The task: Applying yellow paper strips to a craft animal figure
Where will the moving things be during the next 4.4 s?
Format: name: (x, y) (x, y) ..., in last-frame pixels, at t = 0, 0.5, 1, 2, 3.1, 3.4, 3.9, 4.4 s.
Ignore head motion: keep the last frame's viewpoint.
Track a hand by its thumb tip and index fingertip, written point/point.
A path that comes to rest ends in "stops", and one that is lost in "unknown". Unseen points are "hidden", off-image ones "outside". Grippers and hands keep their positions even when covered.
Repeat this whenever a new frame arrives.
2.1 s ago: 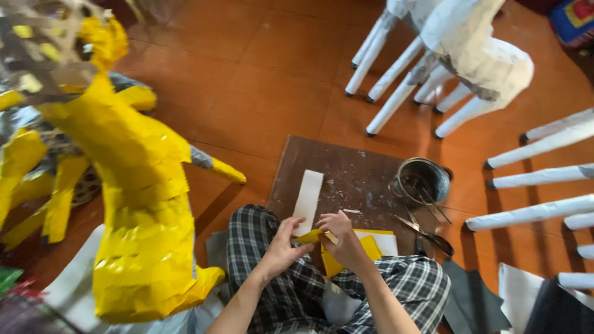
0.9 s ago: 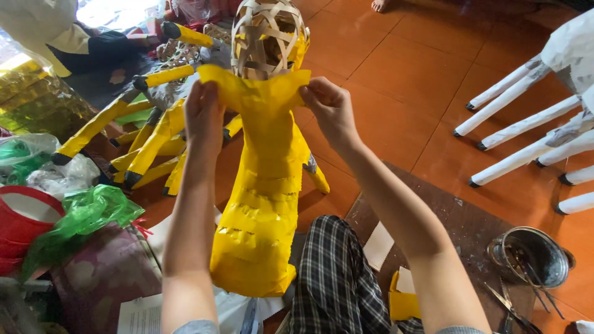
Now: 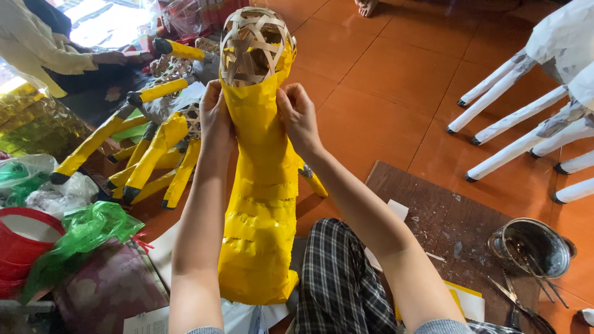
yellow paper strip: (251, 100) (253, 100) (249, 97) (272, 80) stops
short yellow paper strip: hidden hidden hidden hidden (436, 306) (437, 302) (444, 295) (429, 281)
stack of short yellow paper strips: (455, 300) (455, 300) (455, 300) (455, 300) (446, 307) (449, 305) (455, 297) (449, 280)
left hand: (225, 85)/(232, 85) (236, 89)/(233, 87) (211, 90)/(250, 87) unknown
right hand: (279, 91)/(278, 99) (280, 103)/(281, 102) (275, 117)/(276, 81) (389, 237)/(383, 231) (432, 302)/(430, 297) (436, 304)/(431, 300) (437, 301)/(432, 298) (451, 304)/(447, 277)

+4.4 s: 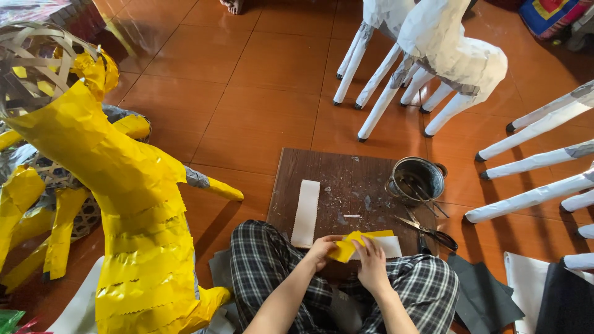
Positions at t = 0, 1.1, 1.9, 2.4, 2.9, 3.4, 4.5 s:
short yellow paper strip: (342, 250) (344, 240) (326, 217) (331, 218) (326, 216) (337, 216) (339, 221)
stack of short yellow paper strips: (355, 243) (371, 211) stops
thin glue brush: (424, 199) (424, 199) (417, 186) (418, 188) (408, 195) (401, 204) (354, 248)
left hand: (338, 250)/(345, 239) (340, 238)/(341, 239) (316, 232)/(320, 228) (317, 230)/(321, 226) (312, 234)/(315, 225) (327, 225)/(327, 225) (330, 232)/(332, 236)
right hand: (363, 263)/(353, 241) (384, 201)/(383, 207) (411, 200)/(415, 196) (424, 200)/(421, 200) (400, 211)/(402, 207) (395, 213)/(391, 214) (364, 266)/(364, 258)

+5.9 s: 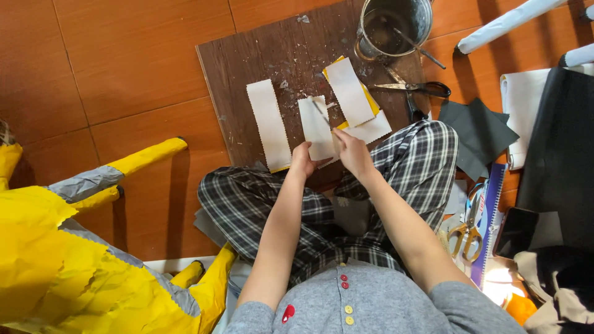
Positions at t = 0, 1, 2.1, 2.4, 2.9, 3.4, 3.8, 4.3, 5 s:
short yellow paper strip: (316, 127) (318, 128) (262, 188) (166, 266) outside outside outside outside outside
thin glue brush: (324, 117) (350, 128) (378, 73) stops
left hand: (311, 138)/(305, 143) (314, 140)/(309, 145) (261, 193)/(232, 169) (166, 300)/(160, 298) unknown
right hand: (341, 142)/(332, 129) (362, 151)/(352, 137) (271, 196)/(266, 194) (163, 270)/(157, 267) outside outside outside outside outside

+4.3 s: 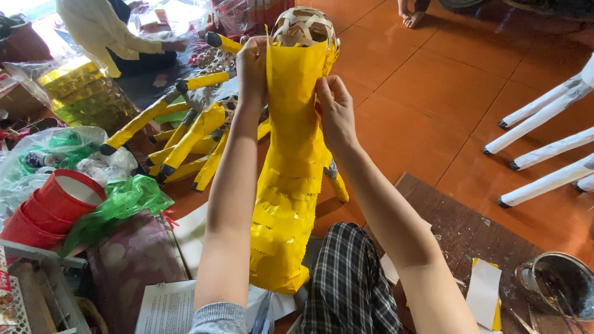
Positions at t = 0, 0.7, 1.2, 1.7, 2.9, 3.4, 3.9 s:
left hand: (270, 40)/(276, 44) (264, 77)/(267, 77) (270, 99)/(276, 99) (275, 90)/(278, 97) (254, 73)/(277, 53) (253, 60)/(281, 51) (254, 59)/(291, 69)
right hand: (321, 79)/(322, 93) (328, 98)/(321, 91) (316, 110)/(330, 84) (313, 114)/(321, 89) (302, 111)/(319, 83) (302, 115)/(316, 87) (307, 112)/(316, 86)

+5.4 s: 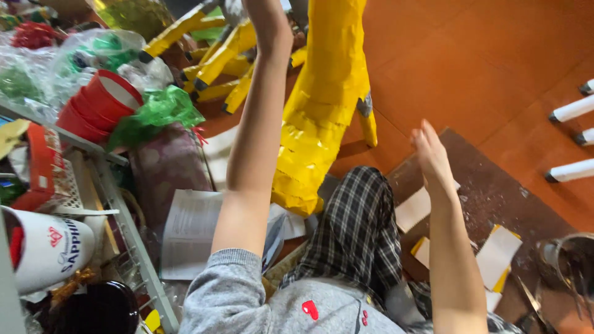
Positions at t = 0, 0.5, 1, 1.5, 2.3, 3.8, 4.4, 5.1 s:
long serrated yellow paper strip: (416, 208) (416, 208) (411, 211) (420, 211) (443, 258) (428, 221) (427, 221) (420, 229)
stack of long yellow paper strips: (416, 209) (416, 209) (416, 209) (428, 213) (448, 257) (451, 252) stops
thin glue brush: (588, 305) (588, 305) (588, 305) outside (551, 267) (470, 205) (444, 267) (457, 217)
right hand: (419, 136)/(421, 123) (442, 282)/(446, 283) (503, 285)/(505, 273) (577, 299)/(589, 297) (548, 293)/(544, 283) (469, 237)/(468, 219) (447, 298)/(440, 290) (456, 245)/(454, 229)

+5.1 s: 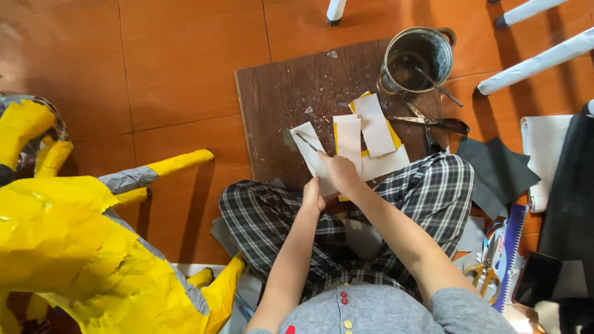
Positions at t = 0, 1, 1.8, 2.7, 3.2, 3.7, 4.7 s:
long serrated yellow paper strip: (313, 156) (308, 163) (271, 171) hidden outside outside outside
thin glue brush: (310, 144) (354, 162) hidden hidden hidden hidden hidden
left hand: (318, 172)/(315, 176) (310, 192)/(318, 182) (244, 203)/(248, 199) unknown
right hand: (332, 165)/(319, 154) (346, 143)/(343, 131) (279, 187)/(273, 167) outside outside outside outside

